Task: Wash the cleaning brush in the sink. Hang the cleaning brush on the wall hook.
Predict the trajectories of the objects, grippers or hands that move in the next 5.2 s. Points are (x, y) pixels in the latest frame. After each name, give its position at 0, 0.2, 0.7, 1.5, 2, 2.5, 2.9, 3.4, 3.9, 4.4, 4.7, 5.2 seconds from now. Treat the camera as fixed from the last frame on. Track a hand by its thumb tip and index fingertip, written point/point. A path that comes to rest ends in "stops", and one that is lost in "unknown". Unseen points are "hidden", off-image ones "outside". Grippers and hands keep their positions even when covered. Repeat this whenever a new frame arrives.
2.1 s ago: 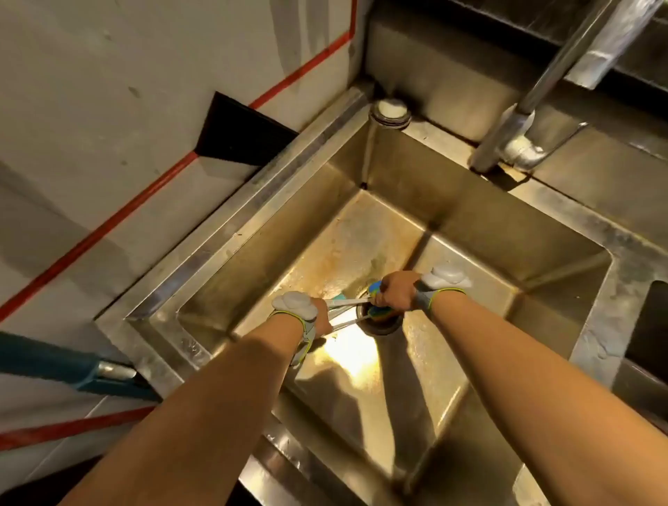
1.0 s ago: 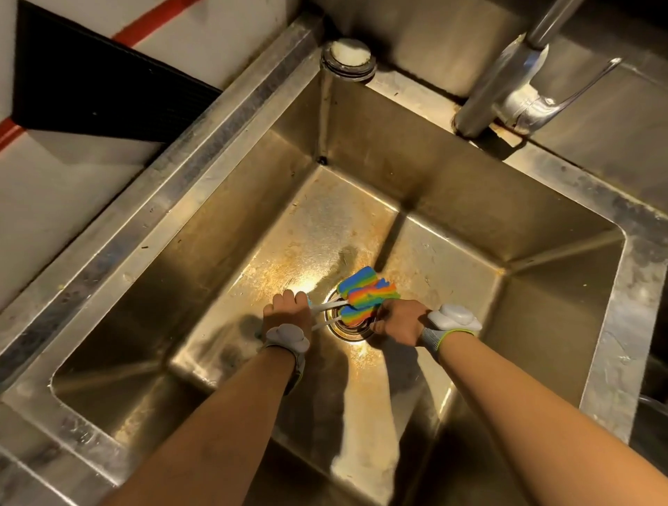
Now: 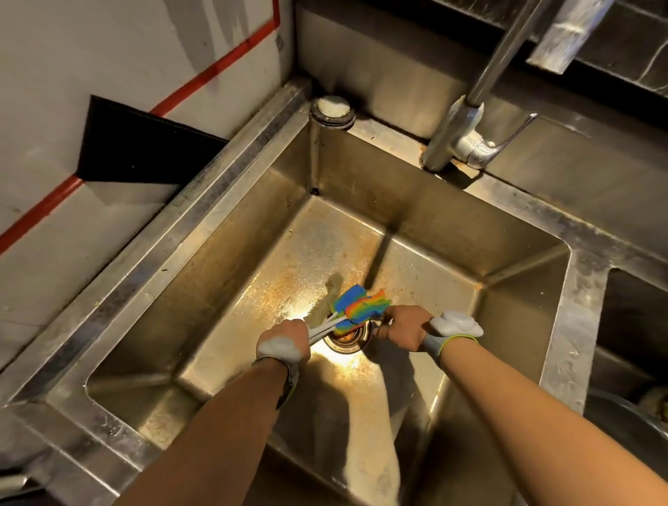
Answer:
rainbow sponge brush with white handle: (336, 321) (335, 324) (319, 323) (360, 343) (290, 317) hidden hidden hidden hidden hidden hidden hidden
rainbow sponge brush with white handle: (338, 322) (338, 330) (327, 377) hidden hidden hidden hidden hidden hidden hidden hidden hidden
rainbow sponge brush with white handle: (334, 326) (333, 329) (315, 322) (340, 354) (266, 386) (79, 329) outside outside outside outside outside hidden
bottle brush with light blue handle: hidden hidden (309, 408) (338, 474) outside (93, 445) outside outside outside outside outside outside
left hand: (300, 348)/(303, 340) (304, 352)/(303, 354) (334, 369)/(329, 376) (354, 310)/(364, 416) (326, 367)/(312, 473) unknown
right hand: (375, 328)/(382, 320) (379, 327)/(387, 319) (382, 324)/(392, 305) (370, 352)/(351, 324) (338, 337)/(328, 325) unknown

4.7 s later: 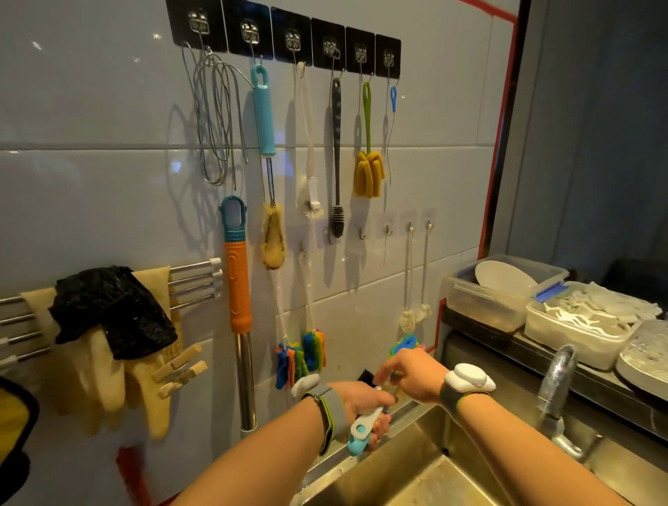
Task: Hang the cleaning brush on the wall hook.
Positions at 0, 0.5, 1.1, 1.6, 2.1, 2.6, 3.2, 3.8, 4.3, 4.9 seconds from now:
rainbow sponge brush with white handle: (384, 391) (393, 382) (394, 302) (363, 281) (357, 297) (358, 305) (335, 298) stops
rainbow sponge brush with white handle: (381, 402) (383, 387) (362, 379) (345, 370) (344, 377) (346, 382) (339, 420) (356, 420) (400, 322) (377, 294)
bottle brush with light blue handle: (364, 434) (359, 427) (346, 407) (328, 396) (329, 401) (333, 406) (322, 449) (314, 452) (326, 375) (323, 352)
left hand: (393, 409)/(382, 417) (391, 412)/(379, 413) (366, 396)/(357, 397) (349, 387)/(341, 388) (350, 391)/(344, 393) (353, 398)/(342, 398) (347, 437)/(337, 442) (356, 414)/(338, 451) (349, 351)/(336, 378) (341, 333)/(327, 356)
right hand: (397, 378)/(374, 379) (389, 366)/(382, 368) (398, 301)/(394, 302) (364, 277)/(360, 283) (354, 288)/(351, 293) (362, 317)/(364, 310) (358, 385)/(349, 379) (367, 413)/(361, 403) (398, 311)/(393, 321) (376, 278)/(367, 290)

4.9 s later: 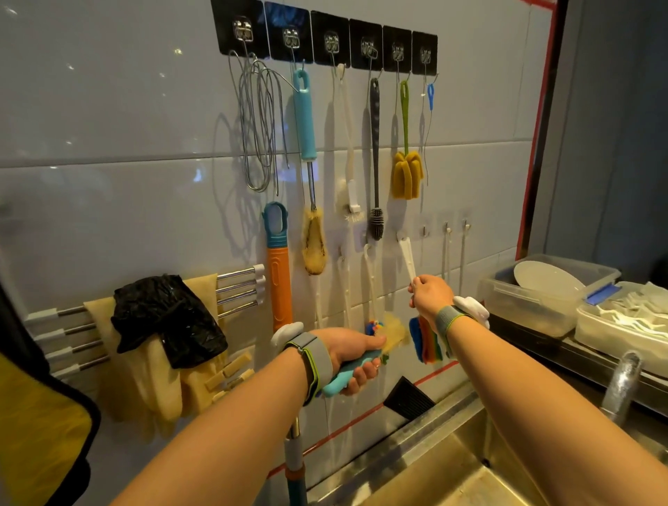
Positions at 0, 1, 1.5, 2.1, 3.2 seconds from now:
rainbow sponge brush with white handle: (417, 297) (402, 293) stops
bottle brush with light blue handle: (367, 359) (372, 379) (411, 365) (466, 283) (436, 282)
left hand: (385, 339)/(373, 363) (390, 356)/(379, 384) (402, 355)/(404, 388) (388, 355)/(398, 367) (397, 352)/(404, 362)
right hand: (417, 281)/(407, 293) (398, 352)/(378, 334) (417, 374)/(404, 355) (450, 286)/(463, 281) (418, 295)/(438, 286)

